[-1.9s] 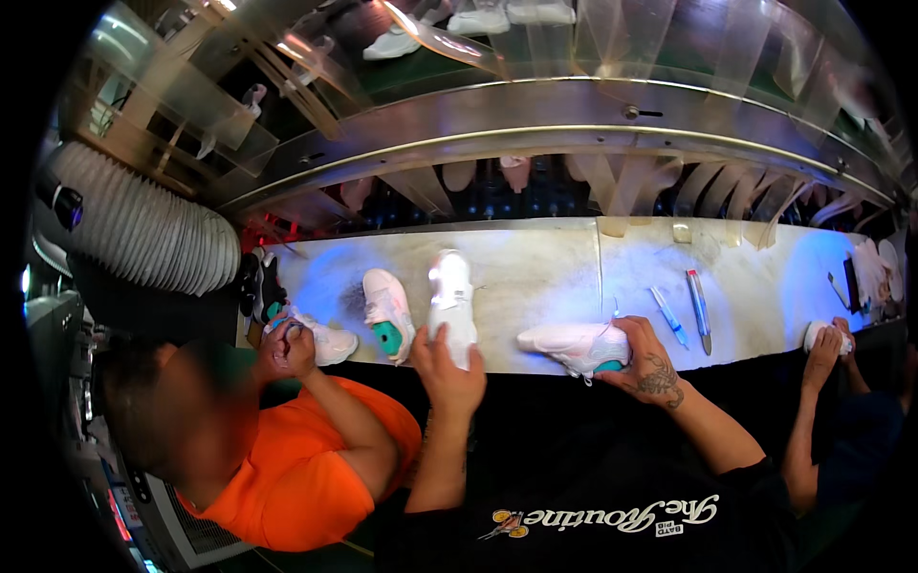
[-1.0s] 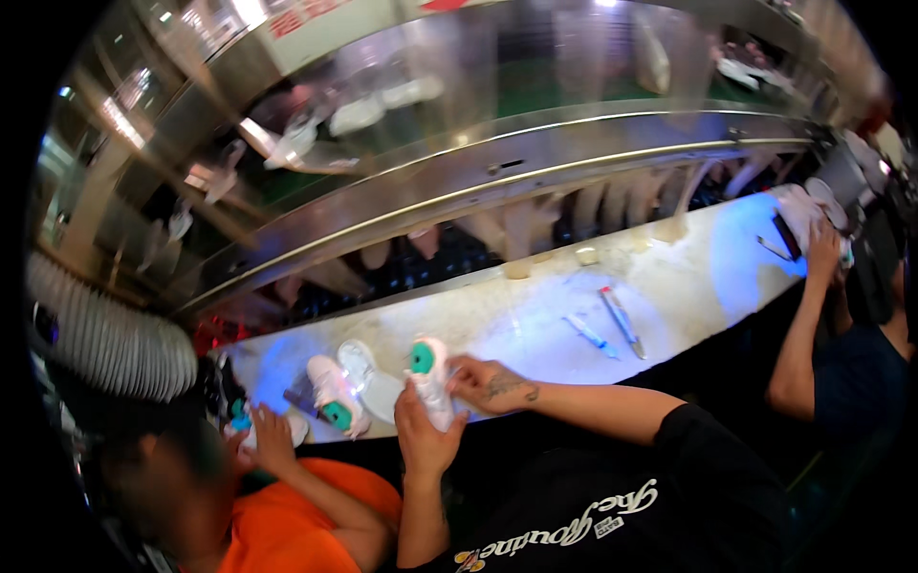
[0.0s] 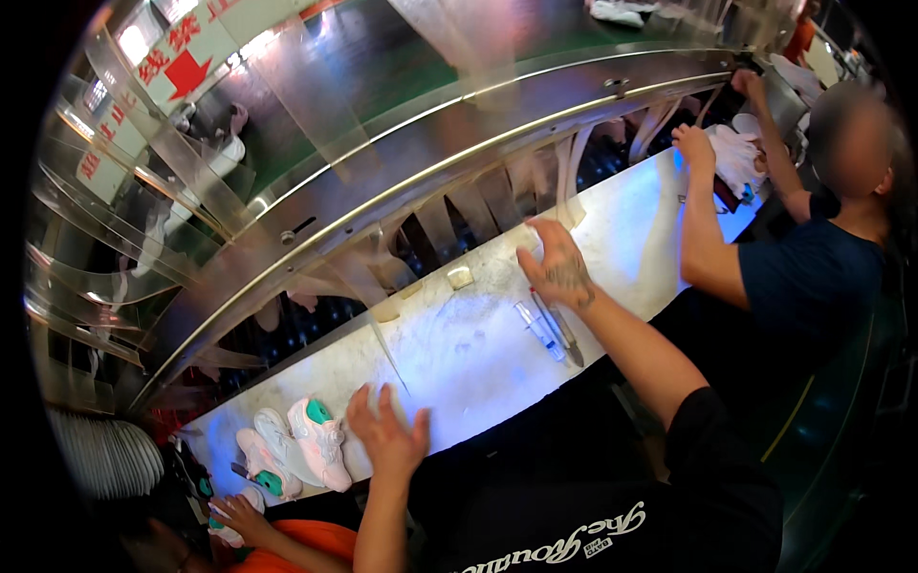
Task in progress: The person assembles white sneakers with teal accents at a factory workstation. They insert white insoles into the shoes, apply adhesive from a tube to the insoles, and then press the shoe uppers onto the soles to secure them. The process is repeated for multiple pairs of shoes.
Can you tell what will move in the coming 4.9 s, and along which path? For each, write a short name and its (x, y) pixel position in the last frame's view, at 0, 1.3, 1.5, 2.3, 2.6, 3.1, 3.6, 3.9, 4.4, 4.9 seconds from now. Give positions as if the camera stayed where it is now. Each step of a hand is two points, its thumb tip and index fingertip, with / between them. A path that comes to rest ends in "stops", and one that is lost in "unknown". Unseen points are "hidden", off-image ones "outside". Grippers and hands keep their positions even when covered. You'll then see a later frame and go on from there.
pink sneaker upper on teal last: hidden (405, 407) (372, 403) (381, 404) (380, 407) (377, 403) (384, 403) (411, 423) (418, 425) (438, 416)
white shoe sole: hidden hidden hidden hidden hidden (223, 168) (436, 370) (463, 399) (470, 402) (471, 403)
left hand: (418, 414)/(386, 389) (371, 431)/(373, 429) (390, 435)/(368, 435) (414, 445)/(375, 433) (383, 436)/(385, 440) (405, 446)/(390, 447) (426, 437)/(391, 437) (448, 453)/(428, 466) (445, 455)/(435, 466) (450, 451)/(434, 459)
right hand: (519, 256)/(530, 220) (524, 359)/(522, 320) (507, 385)/(501, 357) (532, 354)/(527, 334) (481, 341)/(471, 322) (247, 182)/(260, 148) (472, 422)/(465, 412) (501, 452)/(500, 447) (499, 460)/(501, 456) (498, 461)/(498, 458)

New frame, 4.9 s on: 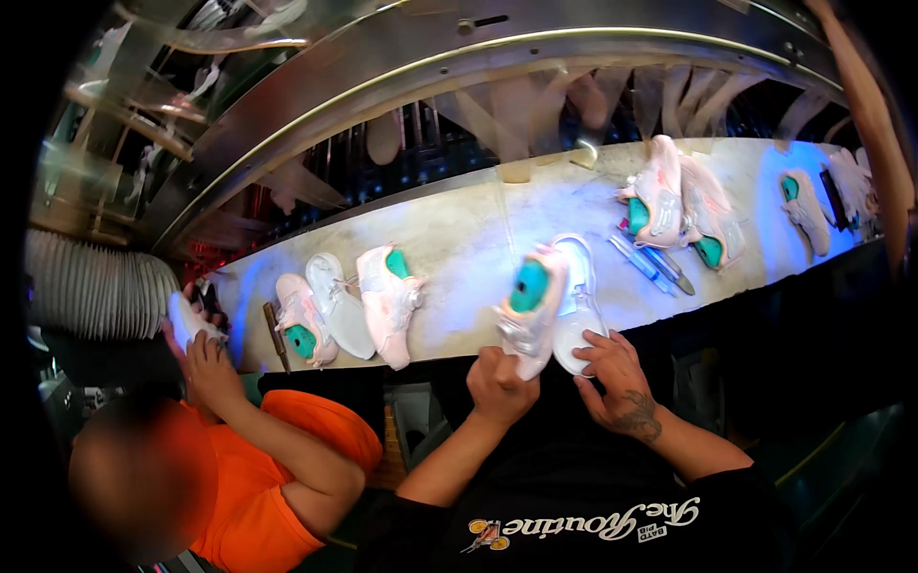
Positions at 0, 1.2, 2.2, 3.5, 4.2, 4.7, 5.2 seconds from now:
pink sneaker upper on teal last: (534, 309) (483, 293) (493, 340) (488, 342) (490, 345) stops
white shoe sole: (577, 304) (574, 305) (544, 308) (553, 317) stops
left hand: (528, 355)/(515, 356) (512, 327)/(505, 313) (517, 291)/(523, 280) (524, 296)/(515, 286) (521, 302)/(519, 292) (522, 301)/(517, 296) (520, 302)/(516, 299)
right hand: (581, 381)/(586, 376) (577, 298)/(574, 283) (536, 290)/(536, 281) (548, 293)/(548, 287) (545, 299)/(546, 291) stops

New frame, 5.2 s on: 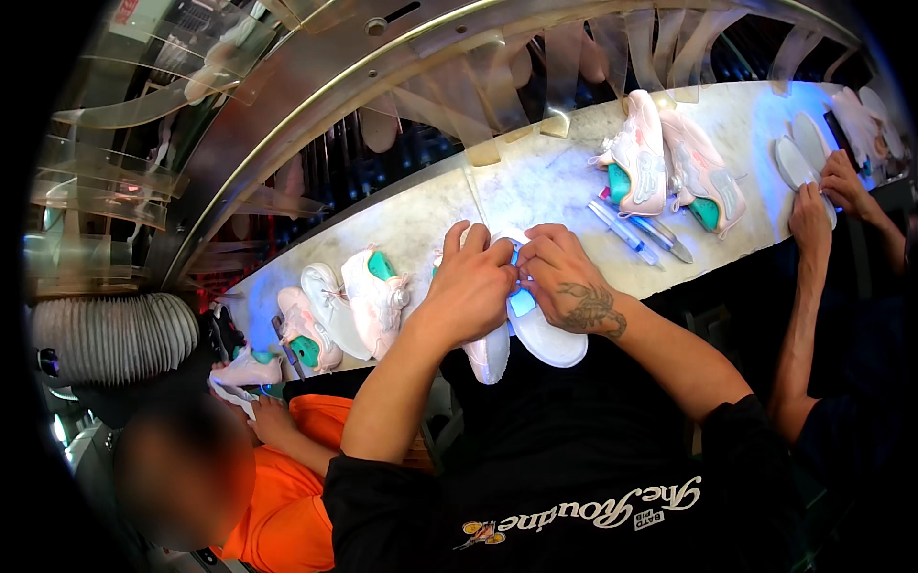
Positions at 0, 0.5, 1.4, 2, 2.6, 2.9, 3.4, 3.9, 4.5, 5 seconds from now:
pink sneaker upper on teal last: (485, 337) (483, 331) (484, 336) (486, 334) (485, 338) (484, 335) (470, 306) (502, 333) (536, 322) (536, 337)
white shoe sole: (539, 305) (532, 298) (530, 304) (536, 307) (538, 307) (539, 308) (531, 295) (529, 396) (555, 404) (555, 399)
left hand: (506, 286)/(502, 282) (500, 273)/(488, 252) (494, 287)/(498, 275) (505, 289)/(504, 281) (499, 288)/(504, 283) (507, 289)/(507, 286) (476, 350)/(443, 350) (492, 390)/(488, 353) (537, 387)/(551, 342) (555, 405)/(532, 395)
right hand: (528, 283)/(525, 274) (537, 288)/(536, 268) (524, 281)/(523, 270) (531, 286)/(531, 275) (531, 290)/(532, 278) (531, 292)/(529, 280) (575, 335)/(572, 296) (537, 420)/(527, 400) (568, 410)/(569, 394) (567, 406)/(574, 386)

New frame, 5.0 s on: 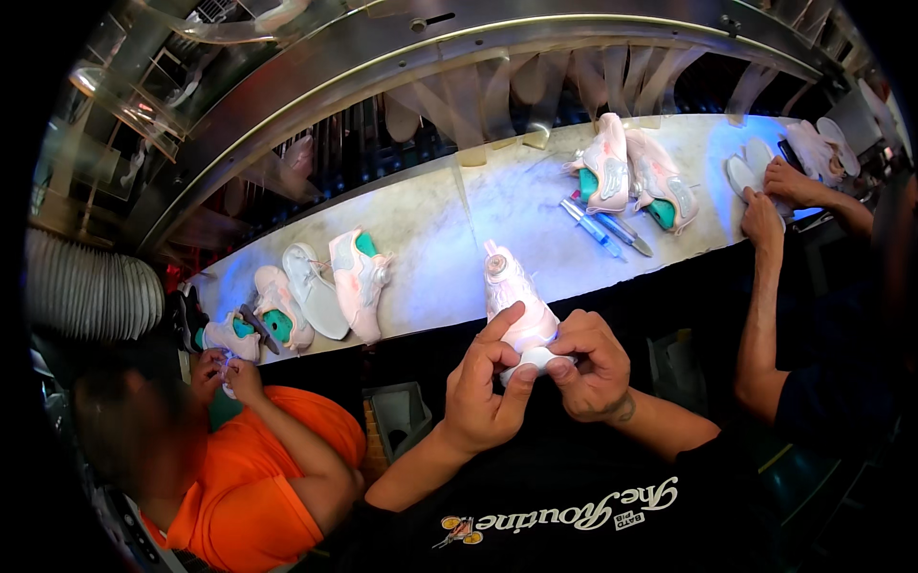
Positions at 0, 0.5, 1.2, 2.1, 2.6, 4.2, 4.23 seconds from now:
pink sneaker upper on teal last: (516, 304) (518, 306) (516, 309) (525, 319) (523, 324) (541, 309) (541, 309)
white shoe sole: (535, 361) (540, 371) (543, 353) (540, 366) (537, 369) (554, 347) (554, 347)
right hand: (548, 365)/(553, 347) (552, 375)/(553, 358) (535, 371)/(551, 358) (559, 360)/(546, 333) (551, 385)/(550, 354) (560, 357)/(562, 327) (560, 358)/(562, 328)

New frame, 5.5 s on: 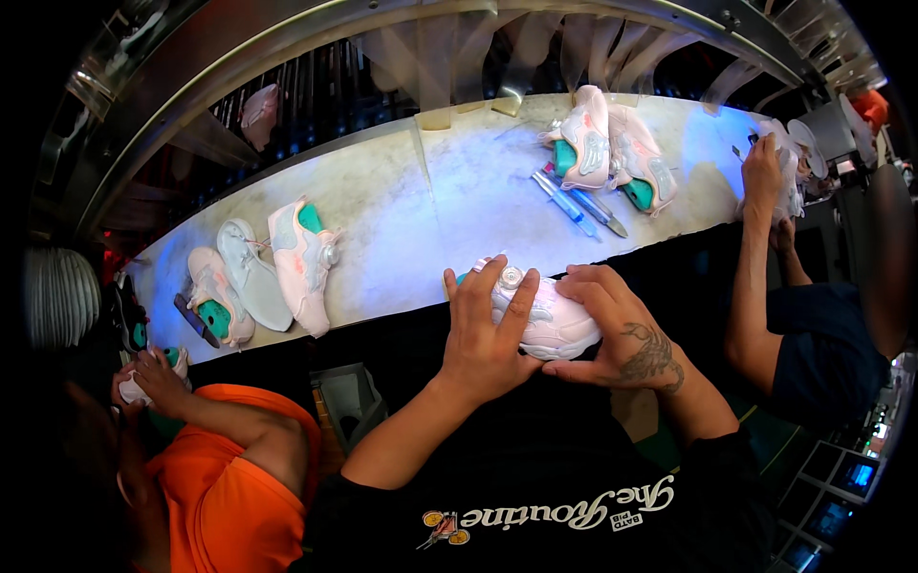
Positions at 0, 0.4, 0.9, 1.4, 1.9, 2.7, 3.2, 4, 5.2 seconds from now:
pink sneaker upper on teal last: (536, 311) (539, 312) (540, 317) (532, 320) (523, 316) (473, 335) (476, 338) (428, 336) (398, 317)
white shoe sole: (545, 351) (547, 349) (544, 357) (537, 363) (532, 358) (491, 389) (490, 401) (434, 396) (404, 353)
left hand: (546, 341)/(537, 275) (548, 341)/(535, 276) (545, 345)/(530, 281) (539, 349)/(522, 283) (530, 347)/(508, 277) (489, 422)/(473, 357) (509, 427)/(492, 376) (457, 429)/(407, 366) (381, 361)/(346, 325)
right hand: (555, 360)/(563, 287) (562, 358)/(561, 291) (564, 360)/(558, 300) (568, 358)/(551, 316) (572, 340)/(552, 297) (499, 408)/(504, 392) (506, 418)/(509, 396) (449, 409)/(452, 378) (415, 363)/(422, 324)

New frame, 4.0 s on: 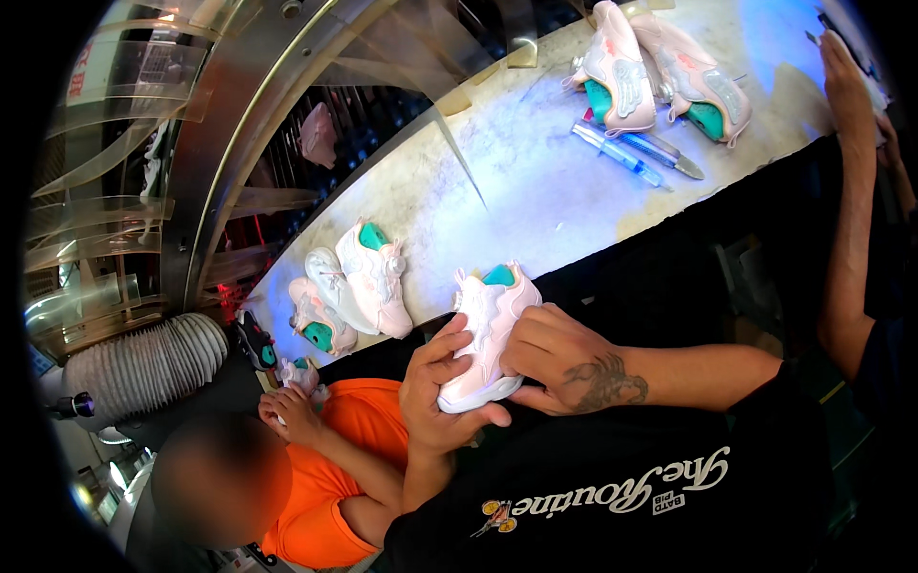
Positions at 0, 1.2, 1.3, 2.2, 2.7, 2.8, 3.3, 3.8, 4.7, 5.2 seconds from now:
pink sneaker upper on teal last: (488, 331) (463, 313) (461, 313) (513, 277) (505, 201) (504, 202) (487, 219) (474, 233) (477, 252) (453, 242)
white shoe sole: (496, 388) (473, 347) (471, 345) (524, 341) (528, 282) (525, 284) (525, 294) (519, 299) (525, 323) (464, 289)
left hand: (517, 419)/(468, 364) (453, 355)/(414, 331) (462, 350)/(415, 325) (485, 286)/(453, 239) (537, 313)/(489, 280) (531, 322)/(500, 295) (518, 334)/(505, 280) (516, 327)/(509, 285) (543, 357)/(505, 291) (487, 306)/(421, 255)
right hand: (517, 397)/(511, 371) (487, 352)/(485, 317) (485, 347)/(485, 314) (484, 252)/(487, 246) (455, 162)/(472, 173) (454, 164)/(471, 175) (431, 191)/(458, 195) (421, 206)/(448, 199) (427, 222)/(452, 216) (415, 205)/(416, 182)

